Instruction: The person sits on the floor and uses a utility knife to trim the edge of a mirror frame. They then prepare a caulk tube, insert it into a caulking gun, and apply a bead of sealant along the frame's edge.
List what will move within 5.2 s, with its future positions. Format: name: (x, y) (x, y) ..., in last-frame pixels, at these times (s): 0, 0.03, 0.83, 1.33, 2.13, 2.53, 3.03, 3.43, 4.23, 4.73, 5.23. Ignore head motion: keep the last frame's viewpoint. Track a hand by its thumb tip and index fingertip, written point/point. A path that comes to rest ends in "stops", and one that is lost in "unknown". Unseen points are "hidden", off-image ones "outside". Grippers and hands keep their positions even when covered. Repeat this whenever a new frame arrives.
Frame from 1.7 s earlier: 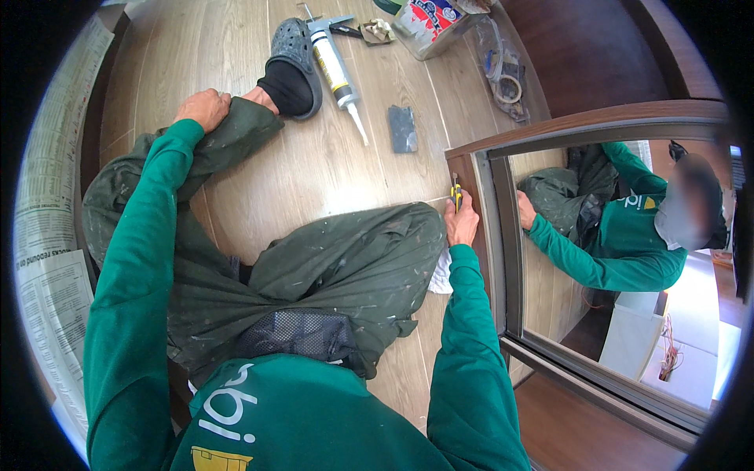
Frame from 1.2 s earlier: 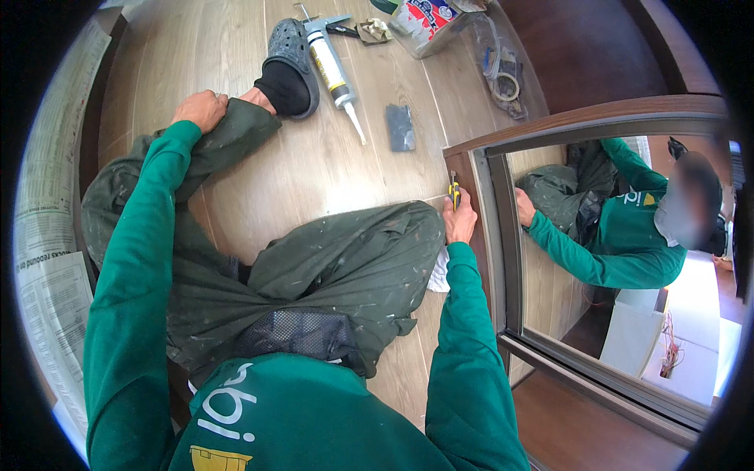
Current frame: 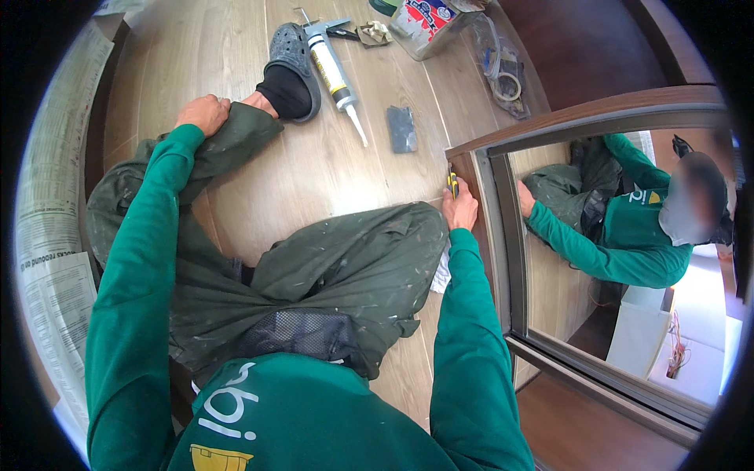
yellow utility knife: (452, 184) (452, 182) (457, 204) (471, 249) (469, 232) (468, 234) (464, 314) (461, 325) stops
white rag: (441, 273) (441, 273) (441, 273) (441, 273) (441, 273) (441, 273) (441, 273) (454, 238) (439, 198) (448, 225) (448, 260)
right hand: (446, 190)/(457, 177) (446, 189)/(457, 176) (454, 217)/(464, 200) (461, 252)/(474, 239) (461, 238)/(465, 230) (460, 241)/(467, 232) (453, 314)/(467, 308) (434, 239)/(451, 225) (430, 203)/(435, 191) (440, 230)/(444, 223) (437, 209)/(449, 194)

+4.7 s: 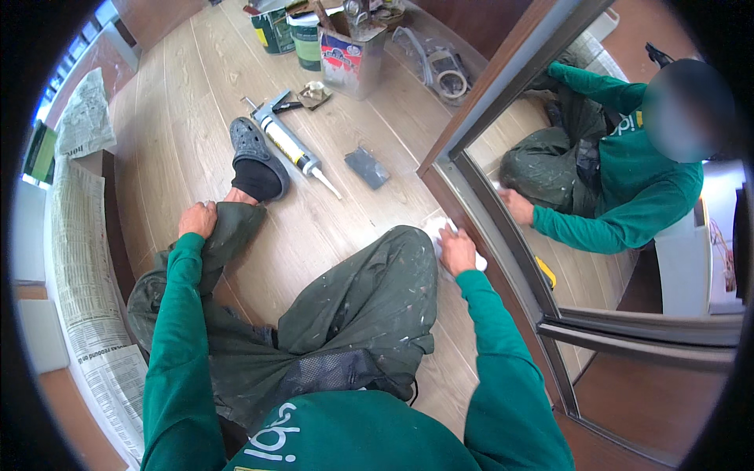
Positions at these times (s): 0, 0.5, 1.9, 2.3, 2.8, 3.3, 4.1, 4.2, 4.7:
white rag: (445, 238) (451, 276) stops
roll of masking tape: hidden hidden (339, 229) (473, 259) (467, 268) (465, 265) (460, 273) stops
caulking gun with sealant tube: (286, 142) (286, 142) (286, 142) (286, 142) (283, 140) (277, 119) (259, 217) stops
small scrap of masking tape: (337, 194) (337, 194) (337, 194) (337, 194) (337, 198) (313, 128) (248, 83) (251, 80) (234, 80)
left hand: (211, 202)/(202, 213) (212, 204)/(205, 208) (325, 240)/(329, 213) (284, 197)/(283, 177) (301, 166)/(308, 155) (279, 137)/(284, 108) (252, 192)/(237, 154) (250, 185)/(235, 141) (225, 101)/(234, 74)
right hand: (442, 245)/(444, 237) (418, 229)/(425, 212) (351, 232)/(358, 204) (475, 260)/(477, 258) (460, 284)/(475, 276) (443, 264)/(450, 253) (256, 241)/(269, 211) (256, 238)/(271, 206) (257, 230)/(285, 189)

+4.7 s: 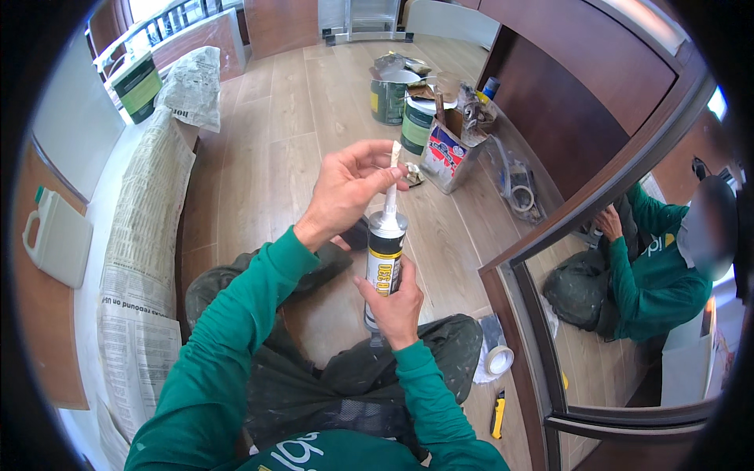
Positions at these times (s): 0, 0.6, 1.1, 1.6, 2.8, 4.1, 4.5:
caulking gun with sealant tube: (383, 268) (380, 282) (372, 276) (370, 281) (376, 293) (365, 277) (361, 276)
small scrap of masking tape: (396, 152) (390, 173) (372, 167) (357, 179) (372, 195) (362, 190) (335, 188)
left hand: (396, 170)/(402, 149) (378, 165)/(397, 171) (362, 164)/(367, 169) (342, 182)/(341, 182) (348, 197)/(350, 201) (351, 188)/(336, 205) (322, 231)/(323, 230)
right hand: (360, 278)/(394, 254) (365, 309)/(363, 276) (343, 288)/(358, 262) (341, 300)/(351, 275) (354, 314)/(352, 282) (342, 283)/(363, 272) (338, 285)/(360, 272)

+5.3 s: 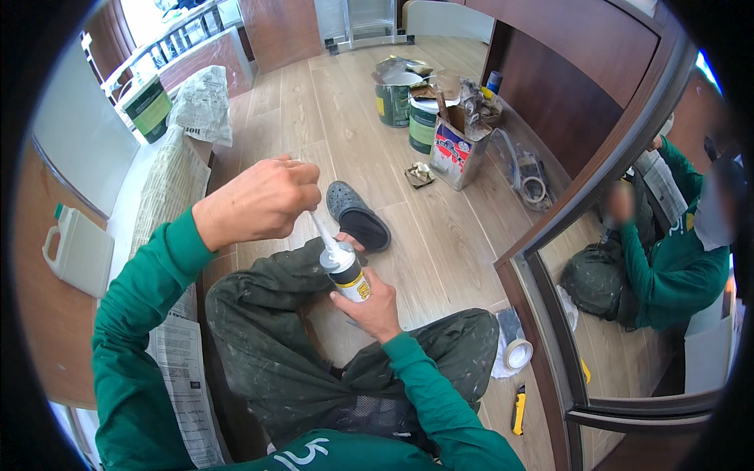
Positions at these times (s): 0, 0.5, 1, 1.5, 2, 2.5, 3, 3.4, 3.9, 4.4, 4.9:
caulking gun with sealant tube: (348, 277) (355, 287) (371, 281) (377, 290) (375, 290) (363, 308) (351, 258) (362, 244) (340, 290) (340, 287) (389, 274)
small scrap of masking tape: (296, 165) (314, 212) (334, 197) (353, 210) (355, 211) (338, 237) (342, 202) (345, 185) (302, 231) (300, 224) (268, 226)
left hand: (293, 215)/(305, 203) (311, 197)/(314, 209) (304, 230)/(324, 201) (346, 216)/(362, 206) (345, 220)/(359, 214) (332, 245)/(330, 243) (329, 203)/(316, 212) (313, 273)/(330, 256) (305, 247)/(315, 228) (312, 215)/(306, 227) (271, 213)/(276, 222)
right hand: (335, 294)/(353, 276) (342, 300)/(360, 280) (356, 300)/(365, 279) (367, 311)/(365, 286) (358, 295)/(361, 272) (358, 311)/(354, 294) (334, 257)/(364, 243) (342, 255)/(366, 237) (329, 298)/(339, 278) (325, 292)/(340, 268) (366, 275)/(382, 255)

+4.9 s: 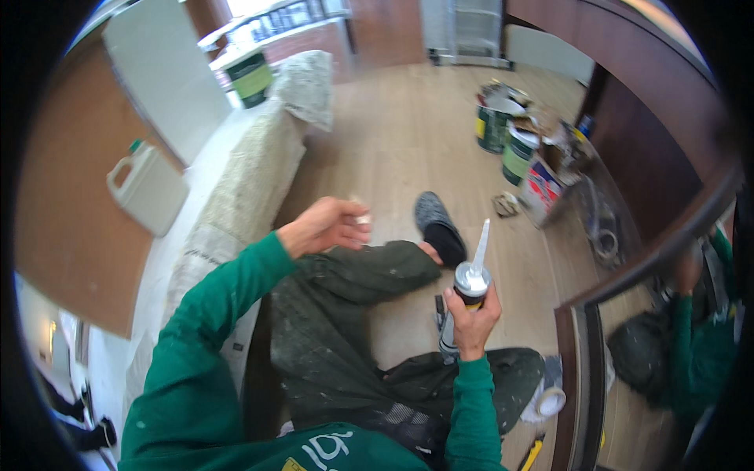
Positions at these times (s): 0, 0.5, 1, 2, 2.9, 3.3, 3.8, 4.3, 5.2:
caulking gun with sealant tube: (468, 294) (475, 303) (470, 320) (467, 306) (466, 313) (464, 313) stops
small scrap of masking tape: (363, 218) (441, 232) (479, 244) hidden (479, 227) (481, 224) (479, 219) (492, 233) (491, 241)
left hand: (369, 206)/(371, 217) (441, 243)/(452, 227) (488, 264)/(499, 248) (492, 244)/(496, 238) (469, 239)/(496, 212) (471, 232)/(484, 213) (473, 221)/(469, 225) (480, 236)/(488, 232) (477, 248)/(484, 238)
right hand: (446, 289)/(465, 274) (466, 296)/(470, 277) (466, 330)/(456, 303) (483, 322)/(451, 280) (487, 321)/(450, 287) (484, 319)/(448, 289) (482, 318)/(449, 287) (480, 315)/(447, 286) (473, 316)/(446, 285)

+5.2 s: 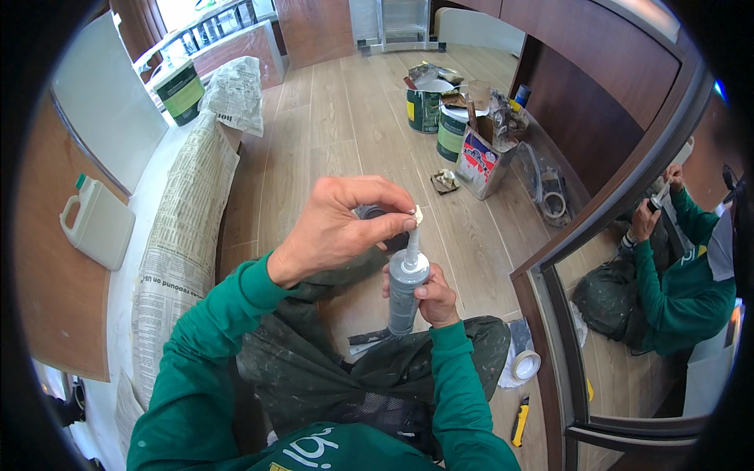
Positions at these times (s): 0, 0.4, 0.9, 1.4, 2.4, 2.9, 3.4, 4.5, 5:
caulking gun with sealant tube: (405, 290) (403, 290) (393, 299) (391, 305) (408, 281) (359, 254) hidden (372, 267) (357, 269)
small scrap of masking tape: (417, 215) (413, 213) (393, 225) (384, 237) (384, 231) hidden hidden (471, 211) (461, 181)
left hand: (403, 225)/(409, 214) (403, 225)/(410, 213) (391, 228)/(391, 229) (381, 221)/(386, 240) (376, 233)/(381, 236) (355, 259)/(360, 252) (364, 257)/(370, 250) (396, 296)/(389, 264) (384, 289)/(376, 265)
right hand: (419, 293)/(389, 268) (414, 292)/(386, 274) (402, 304)/(374, 283) (399, 310)/(373, 291) (417, 236)/(397, 228) (364, 252)/(357, 247) (357, 247)/(352, 233) (470, 209)/(466, 215) (462, 188)/(466, 186)

